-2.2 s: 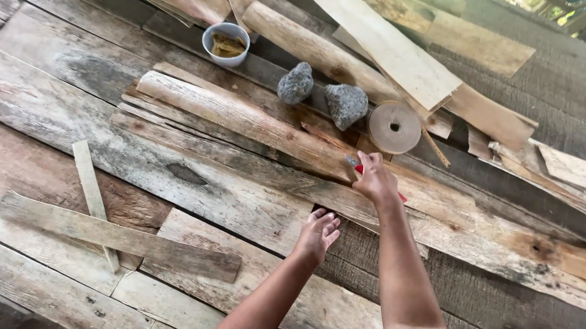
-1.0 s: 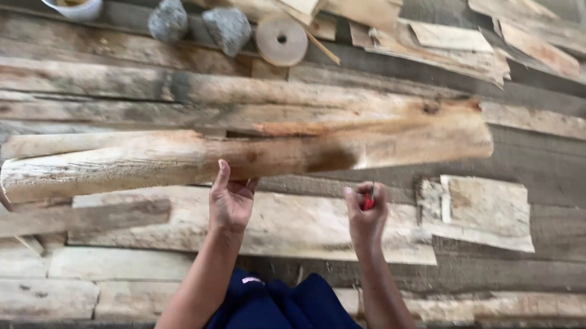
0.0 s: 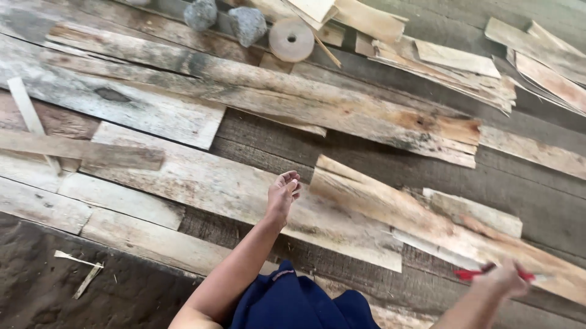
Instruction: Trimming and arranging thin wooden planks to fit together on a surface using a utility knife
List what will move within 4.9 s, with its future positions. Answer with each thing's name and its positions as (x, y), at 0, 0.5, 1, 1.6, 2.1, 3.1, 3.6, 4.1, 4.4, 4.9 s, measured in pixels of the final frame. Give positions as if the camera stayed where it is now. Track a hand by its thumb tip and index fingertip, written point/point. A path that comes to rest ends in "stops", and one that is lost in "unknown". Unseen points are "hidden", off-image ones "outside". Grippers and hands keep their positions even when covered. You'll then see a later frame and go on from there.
red utility knife: (499, 275) (380, 183) (434, 187) (434, 208) (433, 230) (431, 211) (463, 208) (510, 230) (487, 225) (490, 242)
long curled tan wood plank: (449, 228) (460, 217) stops
long split wood plank with orange knot: (261, 91) (261, 91) (311, 117) (386, 144) (396, 177) (392, 158) (423, 160) (481, 172) (506, 178) (493, 193)
left hand: (296, 183)/(297, 174) (283, 161)/(282, 155) (256, 120)/(258, 124) (339, 142)/(347, 138) (314, 156)/(309, 155) (315, 150)/(319, 152) (338, 147)/(340, 147) (364, 150)/(367, 152) (405, 153)/(406, 156) (319, 134)/(319, 114)
right hand: (504, 256)/(514, 263) (390, 160)/(388, 166) (455, 170)/(455, 170) (460, 191)/(460, 195) (460, 211)/(460, 215) (461, 185)/(455, 199) (493, 193)/(494, 191) (524, 224)/(532, 220) (515, 211)/(519, 214) (507, 222)/(507, 223)

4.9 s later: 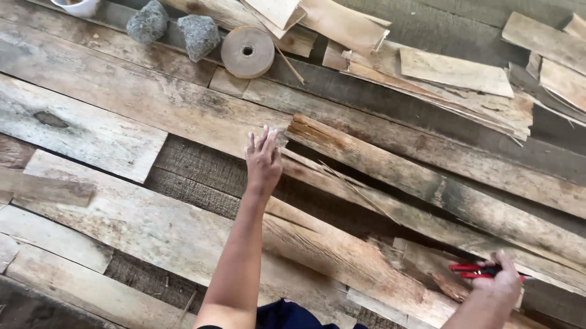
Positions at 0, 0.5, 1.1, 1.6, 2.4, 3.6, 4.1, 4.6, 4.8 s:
red utility knife: (483, 271) (496, 272) (513, 270) (496, 280) outside (511, 217) (366, 263) (362, 246) (412, 269)
long split wood plank with orange knot: (476, 224) (480, 214) (497, 215) (489, 223) (555, 188) (260, 118) (256, 140) (254, 153) (262, 176)
left hand: (280, 151)/(280, 130) (295, 150)/(295, 137) (299, 151)/(298, 147) (369, 182)/(362, 161) (391, 175)/(386, 172) outside/(60, 169) unknown
right hand: (504, 251)/(505, 252) (518, 251)/(517, 255) (541, 253)/(537, 253) (519, 261)/(517, 267) outside (531, 202)/(521, 213) (374, 242)/(379, 236) (378, 220)/(373, 223) (440, 250)/(472, 236)

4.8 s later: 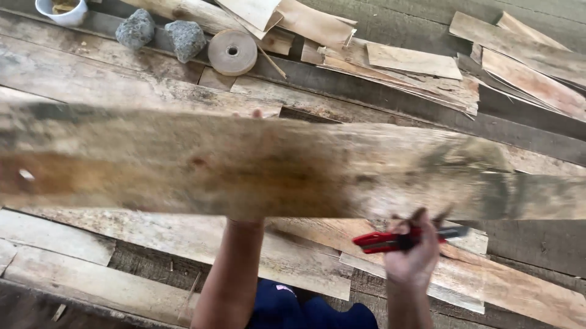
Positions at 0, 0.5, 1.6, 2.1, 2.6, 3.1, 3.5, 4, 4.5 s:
red utility knife: (403, 239) (433, 258) (456, 257) (350, 181) (384, 208) (422, 218) (420, 216) (421, 212) (424, 212)
long split wood plank with orange knot: (266, 169) (270, 214) (433, 206) (407, 182) (415, 177) (416, 178) (405, 177) (408, 174) (420, 175)
left hand: (206, 174)/(241, 107) (215, 199)/(227, 158) (323, 196)/(327, 192) (242, 136)/(235, 127) (250, 133)/(242, 134) (247, 138)/(244, 134) (241, 144)/(246, 132) (251, 145)/(249, 130) (252, 148)/(253, 133)
right hand: (423, 216)/(445, 201) (460, 238)/(478, 218) (466, 236)/(471, 237) (336, 181)/(341, 167) (395, 190)/(398, 191) (437, 202)/(439, 205) (430, 202)/(430, 203) (431, 199)/(430, 200) (436, 198)/(436, 198)

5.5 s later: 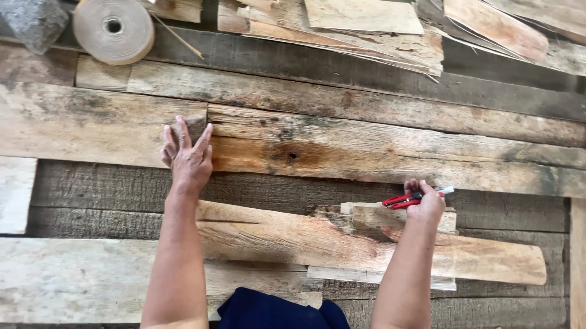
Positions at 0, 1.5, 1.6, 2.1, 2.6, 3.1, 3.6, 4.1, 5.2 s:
red utility knife: (414, 198) (339, 239) (336, 244) (337, 279) (344, 286) (341, 293) outside outside (249, 259)
long curled tan wood plank: (362, 247) (362, 247) (359, 246) (345, 271) (345, 316) (346, 323) outside outside outside
long split wood plank with orange knot: (412, 154) (357, 190) stops
wood plank with black-stained end: hidden hidden hidden hidden hidden (401, 299) outside (212, 298) (139, 224)
left hand: (209, 147)/(212, 127) (177, 201)/(172, 192) (181, 218)/(175, 216) (156, 271)/(159, 255) (157, 323)/(170, 305) (169, 300)/(163, 286) outside/(227, 318) outside/(12, 322) outside
right hand: (424, 182)/(436, 185) (330, 259)/(336, 233) (330, 268)/(335, 238) (328, 295)/(331, 278) (333, 301)/(341, 276) (321, 289)/(326, 278) outside outside/(350, 310) (228, 246)/(241, 230)

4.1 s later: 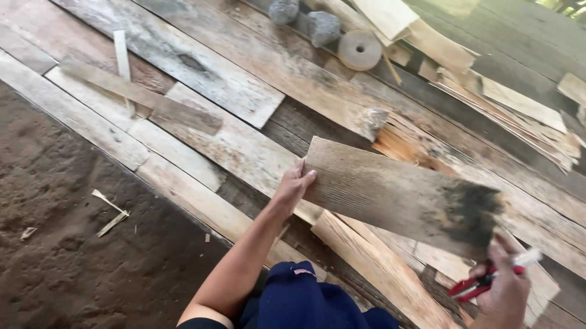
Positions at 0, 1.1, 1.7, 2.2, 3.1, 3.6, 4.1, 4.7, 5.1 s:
red utility knife: (490, 277) (395, 217) (411, 210) (403, 220) (402, 210) (431, 239) (502, 279) outside outside
wood plank with black-stained end: (401, 197) (331, 167) (342, 165) (344, 172) (340, 167) (319, 165) stops
short speckled wood plank with frayed white end: (531, 274) (531, 274) (531, 274) (531, 274) (531, 274) (531, 274) (531, 274) (525, 284) (541, 263)
left hand: (316, 172)/(310, 158) (270, 129)/(277, 124) (294, 137)/(295, 127) (296, 142)/(299, 128) (294, 141)/(297, 129) (336, 176)/(342, 168) (437, 244)/(441, 238) (493, 258)/(473, 243) (503, 238)/(471, 225)
right hand: (495, 248)/(501, 239) (383, 203)/(391, 200) (395, 204)/(405, 204) (391, 218)/(404, 216) (386, 209)/(401, 205) (424, 239)/(424, 236) (495, 277)/(497, 275) outside outside

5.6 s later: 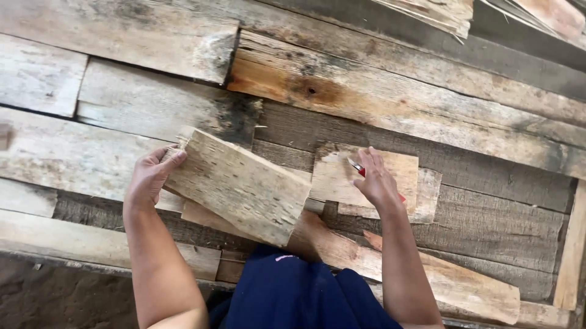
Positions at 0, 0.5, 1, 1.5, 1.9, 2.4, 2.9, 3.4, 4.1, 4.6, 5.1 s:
red utility knife: (368, 175) (374, 155) (394, 145) (376, 174) (369, 181) (366, 177) (364, 172) (366, 149) (357, 155) (419, 170) (446, 194)
short speckled wood plank with frayed white end: (236, 186) (205, 177) stops
short orange-tan wood plank: (364, 178) (354, 181) (297, 127) (266, 104) (296, 133) (298, 136) (295, 129) (294, 123) (295, 122) (295, 117) (295, 117)
small pinkish mottled wood plank: (417, 203) (417, 203) (417, 203) (417, 203) (417, 203) (417, 203) (417, 203) (417, 203) (417, 203) (417, 203) (388, 189)
left hand: (184, 152)/(177, 145) (228, 148)/(226, 131) (256, 135)/(253, 122) (225, 119)/(222, 105) (248, 134)/(243, 117) (236, 129)/(239, 113) (244, 138)/(244, 117) (245, 136)/(247, 115) (246, 140)/(248, 119) (248, 135)/(249, 114) (342, 202)/(338, 181)
right hand: (357, 184)/(362, 152) (361, 165)/(366, 154) (369, 139)/(398, 121) (367, 169)/(366, 162) (360, 159)/(368, 144) (359, 162)/(364, 149) (355, 158)/(360, 145) (351, 155)/(359, 140) (351, 157)/(356, 139) (404, 172)/(418, 162) (429, 199)/(444, 197)

